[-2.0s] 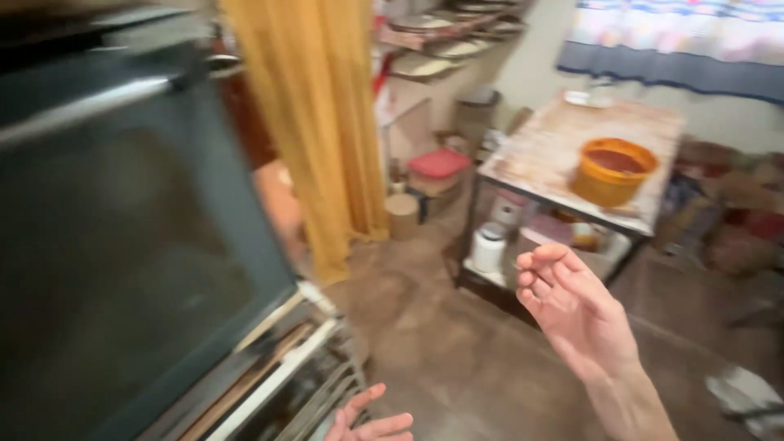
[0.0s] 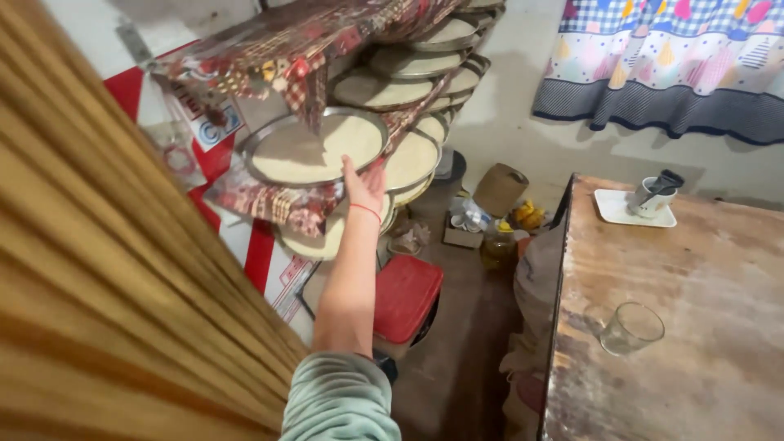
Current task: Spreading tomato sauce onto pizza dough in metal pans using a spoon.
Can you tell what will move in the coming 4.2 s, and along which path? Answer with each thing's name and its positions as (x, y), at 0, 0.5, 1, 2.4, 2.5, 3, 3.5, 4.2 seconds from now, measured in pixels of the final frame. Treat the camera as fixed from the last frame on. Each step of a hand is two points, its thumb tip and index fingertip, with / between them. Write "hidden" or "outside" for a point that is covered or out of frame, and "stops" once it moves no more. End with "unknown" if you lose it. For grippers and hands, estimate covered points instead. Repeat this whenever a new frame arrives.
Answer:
round metal pan with pizza dough: (315, 147) (353, 166) outside outside outside outside outside outside
left hand: (345, 156)/(370, 169) (383, 195)/(388, 191) (611, 435)/(632, 429) outside outside outside outside outside

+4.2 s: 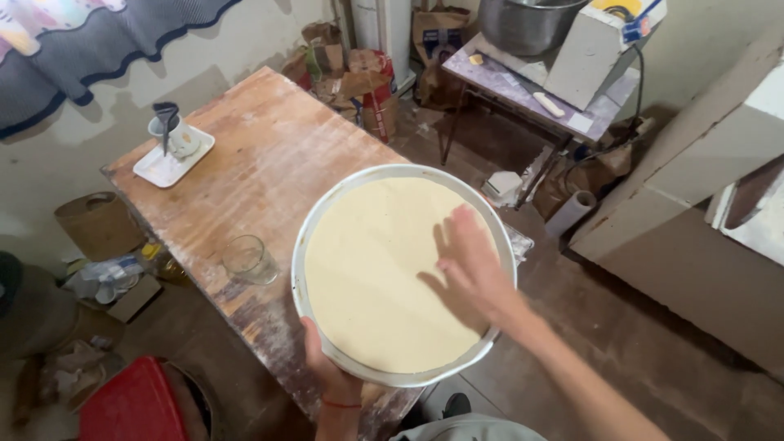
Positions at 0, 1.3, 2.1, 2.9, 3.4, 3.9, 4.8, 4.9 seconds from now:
round metal pan with pizza dough: (403, 274) (315, 317) (380, 282) (462, 281) (458, 269) (473, 267) (464, 258) (464, 261)
metal spoon: hidden (473, 221) (481, 211) (431, 222) (439, 287) (434, 204) (493, 271) (470, 206)
left hand: (301, 321)/(328, 294) outside/(251, 416) (287, 336)/(314, 308) (332, 305)/(373, 272) (328, 288)/(372, 257) (337, 278)/(384, 246) (314, 226)/(373, 212) (313, 223)/(375, 214)
right hand: (436, 259)/(457, 209) (487, 224)/(486, 213) (517, 214)/(497, 204) (473, 236)/(446, 223) (474, 271)/(436, 263) (473, 206)/(456, 194) (525, 257)/(492, 263) (518, 207)/(483, 204)

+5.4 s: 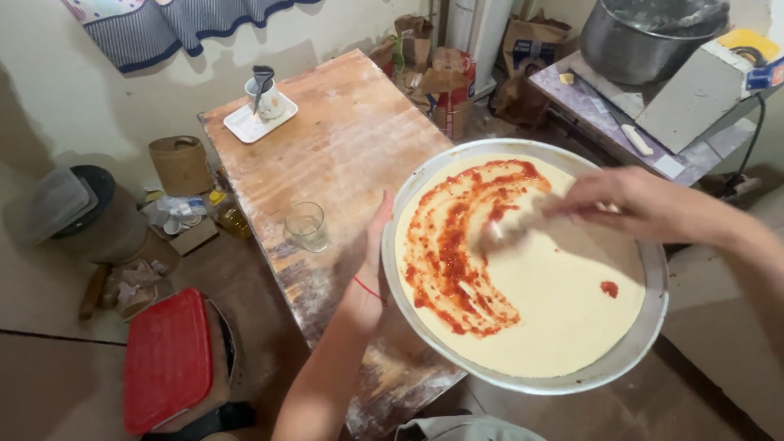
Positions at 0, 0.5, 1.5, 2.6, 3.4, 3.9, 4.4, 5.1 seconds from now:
round metal pan with pizza dough: (523, 265) (511, 260) (512, 287) (338, 275) (411, 268) (445, 291) (475, 308) (423, 266)
metal spoon: (527, 224) (570, 274) (535, 191) (527, 254) (553, 226) (534, 223) (470, 189) (519, 269)
left hand: (388, 190)/(442, 195) (377, 184)/(435, 189) (390, 208)/(453, 218) (222, 320)/(254, 281) (298, 279)/(332, 249) (307, 276)/(361, 253) (330, 272)/(395, 256) (283, 281)/(342, 246)
right hand: (574, 238)/(538, 225) (613, 269)/(582, 271) (573, 203)/(561, 188) (548, 261)/(530, 250) (588, 238)/(572, 221) (604, 218)/(567, 208) (514, 183)/(484, 174) (577, 278)/(551, 261)

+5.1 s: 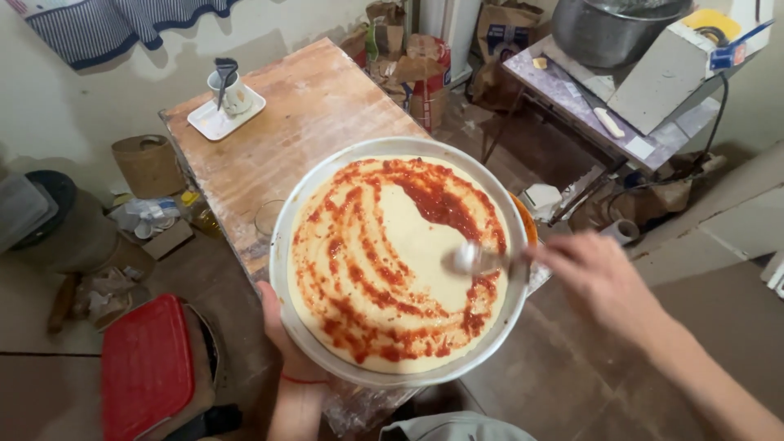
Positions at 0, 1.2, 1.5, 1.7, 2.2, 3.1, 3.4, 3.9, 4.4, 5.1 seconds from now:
round metal pan with pizza dough: (399, 261) (431, 298) (418, 287) (420, 284) (426, 281) (409, 282) (415, 286) (394, 279) (371, 268) (388, 267)
metal spoon: (496, 258) (464, 203) (496, 262) (506, 297) (474, 271) (513, 302) (494, 205) (514, 220) (512, 244) (563, 261)
left hand: (252, 285)/(315, 244) (277, 272)/(334, 245) (272, 270)/(330, 245) (272, 267)/(330, 242) (283, 259)/(339, 237) (273, 266)/(326, 241) (275, 266)/(332, 243) (261, 278)/(315, 251) (236, 297)/(282, 258) (260, 294)/(299, 260)
right hand: (554, 264)/(527, 248) (507, 201)/(484, 188) (558, 260)/(505, 250) (546, 285)/(510, 278) (534, 274)/(491, 254) (555, 295)/(521, 284) (543, 215)/(520, 195) (566, 240)/(544, 211) (542, 252)/(529, 241) (490, 269)/(493, 261)

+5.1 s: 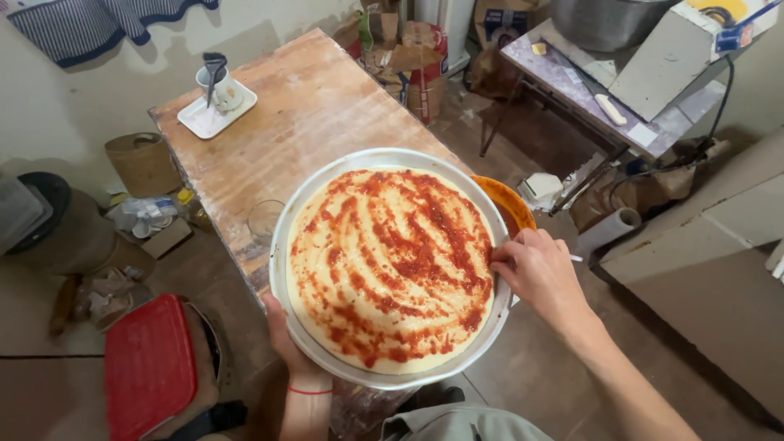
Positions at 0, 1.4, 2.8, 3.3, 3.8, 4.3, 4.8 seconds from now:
round metal pan with pizza dough: (391, 267) (397, 271) (439, 245) (423, 270) (422, 272) (425, 274) (429, 274)
left hand: (262, 298)/(300, 261) (263, 301)/(309, 262) (372, 313)/(380, 285) (346, 327)/(361, 295) (347, 323)/(365, 299) (349, 321)/(366, 300) (350, 318)/(371, 300)
right hand: (496, 268)/(499, 259) (533, 262)/(519, 240) (545, 284)/(531, 266) (533, 248)/(530, 237) (523, 253)/(528, 248) (526, 232)/(510, 219) (543, 260)/(535, 221)

